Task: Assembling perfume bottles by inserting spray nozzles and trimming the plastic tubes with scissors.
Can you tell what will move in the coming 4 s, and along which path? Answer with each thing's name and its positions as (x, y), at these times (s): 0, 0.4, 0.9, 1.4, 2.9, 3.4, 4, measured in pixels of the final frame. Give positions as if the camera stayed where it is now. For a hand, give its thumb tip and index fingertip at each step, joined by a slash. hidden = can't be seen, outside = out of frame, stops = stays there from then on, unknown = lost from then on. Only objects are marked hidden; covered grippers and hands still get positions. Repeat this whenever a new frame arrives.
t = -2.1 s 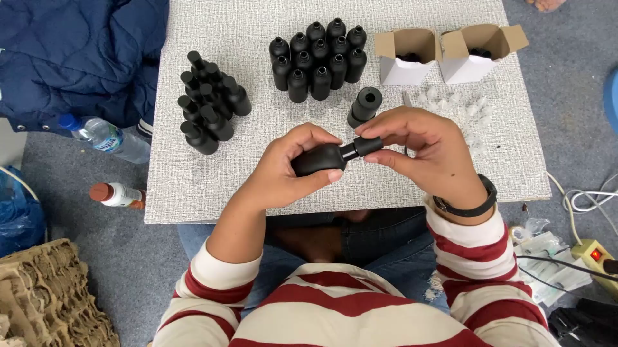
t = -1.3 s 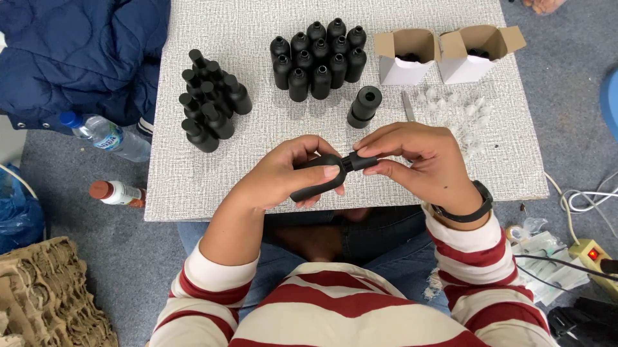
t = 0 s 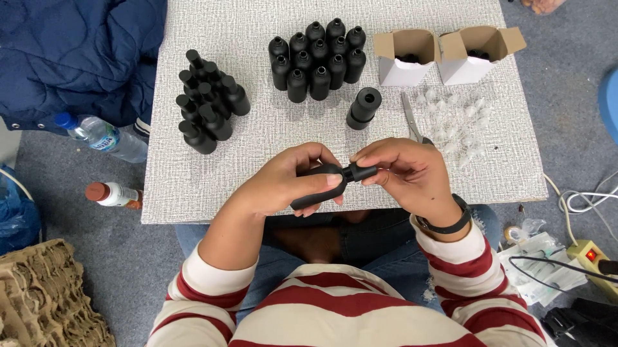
black perfume bottle with cap: (326, 183) (334, 153) (366, 170) (363, 168) (381, 177) (378, 176) (366, 159)
left hand: (337, 182)/(342, 176) (324, 147)/(341, 127) (345, 160)/(351, 120) (344, 151)/(336, 130) (349, 191)/(351, 203) (354, 195)/(345, 202) (344, 145)/(339, 130)
right hand: (365, 175)/(362, 161) (375, 185)/(354, 168) (360, 204)/(358, 175) (375, 191)/(368, 174) (401, 153)/(391, 152) (392, 146)/(382, 157) (387, 163)/(387, 152)

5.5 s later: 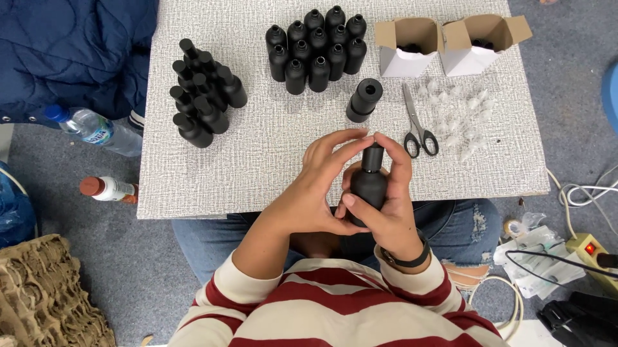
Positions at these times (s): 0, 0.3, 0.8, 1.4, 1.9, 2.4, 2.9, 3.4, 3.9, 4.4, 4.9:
black perfume bottle with cap: (369, 185) (370, 184) (367, 187) (364, 188) (364, 188) (363, 189) (365, 181) (353, 182) (352, 179) stops
left hand: (371, 233)/(371, 140) (372, 230)/(369, 136) (376, 229)/(369, 141) (376, 230)/(368, 144) (375, 229)/(365, 147) (371, 231)/(363, 148) (332, 182)/(343, 138) (347, 172)/(341, 147) (339, 156)/(347, 143) (339, 159)/(349, 151) (340, 158)/(347, 150)
right hand: (349, 195)/(379, 136) (351, 192)/(384, 135) (348, 192)/(369, 140) (347, 196)/(366, 145) (346, 195)/(365, 147) (346, 194)/(366, 147) (347, 202)/(373, 147) (331, 197)/(359, 157) (333, 191)/(365, 166) (339, 191)/(371, 172) (337, 190)/(357, 178)

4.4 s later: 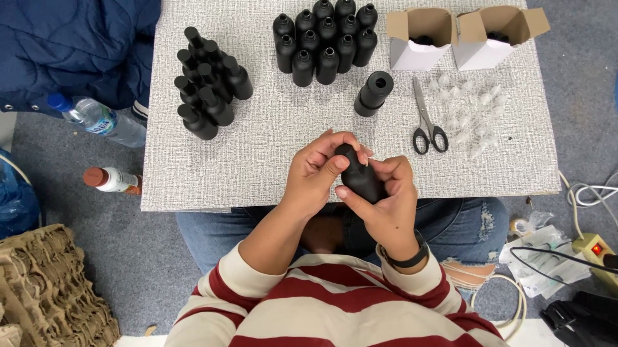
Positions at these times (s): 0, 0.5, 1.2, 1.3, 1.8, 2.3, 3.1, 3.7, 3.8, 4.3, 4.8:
black perfume bottle with cap: (360, 176) (357, 180) (361, 151) (353, 159) (352, 195) (354, 197) (363, 175) (366, 162) (361, 166) (373, 166) (373, 160)
left hand: (349, 156)/(359, 147) (350, 154)/(357, 147) (350, 170)/(354, 154) (343, 170)/(352, 168) (343, 194)/(336, 219) (348, 208)/(340, 214) (362, 187)/(351, 191) (339, 154)/(336, 130) (342, 155)/(341, 128) (345, 172)/(346, 150) (342, 166)/(342, 150)
right hand: (347, 189)/(381, 170) (345, 188)/(366, 175) (378, 162)/(377, 145) (363, 169)/(371, 148) (362, 173)/(374, 193) (376, 165)/(387, 201) (389, 146)/(383, 164) (362, 176)/(364, 150) (357, 179)/(361, 150) (386, 168)/(382, 151) (390, 172)/(398, 143)

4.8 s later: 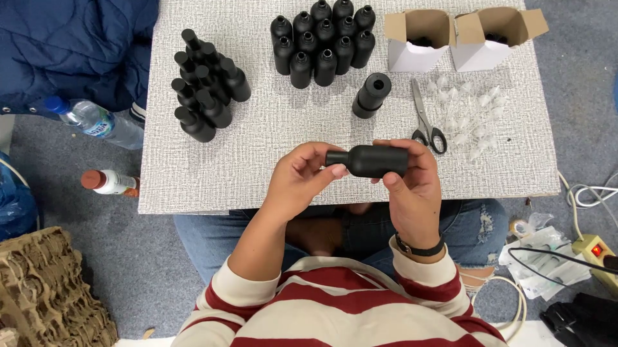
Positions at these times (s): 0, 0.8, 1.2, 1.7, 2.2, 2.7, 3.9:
right hand: (387, 173)/(395, 144) (382, 176)/(391, 146) (374, 183)/(386, 154) (368, 182)/(379, 154) (391, 167)/(389, 139) (390, 176)/(398, 141) (383, 175)/(398, 138)

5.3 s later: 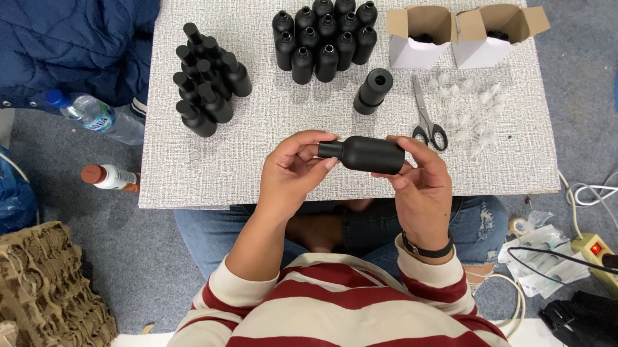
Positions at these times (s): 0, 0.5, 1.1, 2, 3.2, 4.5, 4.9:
right hand: (398, 176)/(404, 141) (389, 174)/(403, 141) (393, 175)/(403, 147) (385, 176)/(405, 134) (387, 173)/(395, 151) (382, 175)/(395, 140) (380, 182)/(393, 138)

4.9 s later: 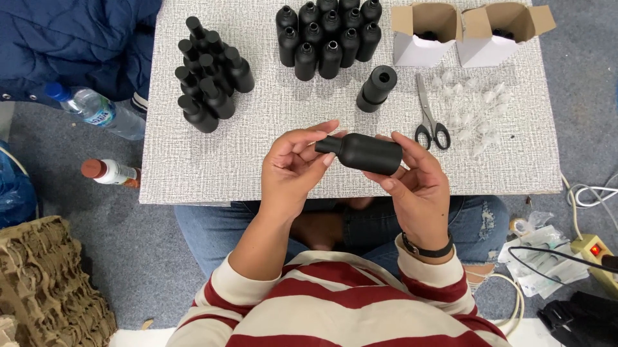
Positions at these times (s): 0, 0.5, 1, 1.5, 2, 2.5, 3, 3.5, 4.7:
black perfume bottle with cap: (363, 152) (362, 153) (359, 157) (357, 161) (353, 155) (348, 155) (348, 168) (348, 168) (331, 176)
left hand: (333, 157)/(325, 135) (329, 154)/(322, 128) (327, 155)/(321, 135) (327, 161)/(322, 151) (329, 149)/(324, 114) (335, 151)/(333, 116) (344, 167)/(356, 141) (344, 163)/(358, 145) (329, 167)/(320, 157)
right hand: (383, 180)/(397, 136) (380, 179)/(399, 137) (386, 182)/(396, 158) (385, 187)/(383, 149) (371, 184)/(384, 164) (341, 183)/(366, 163) (318, 196)/(373, 120) (318, 191)/(365, 127) (356, 166)/(356, 152)

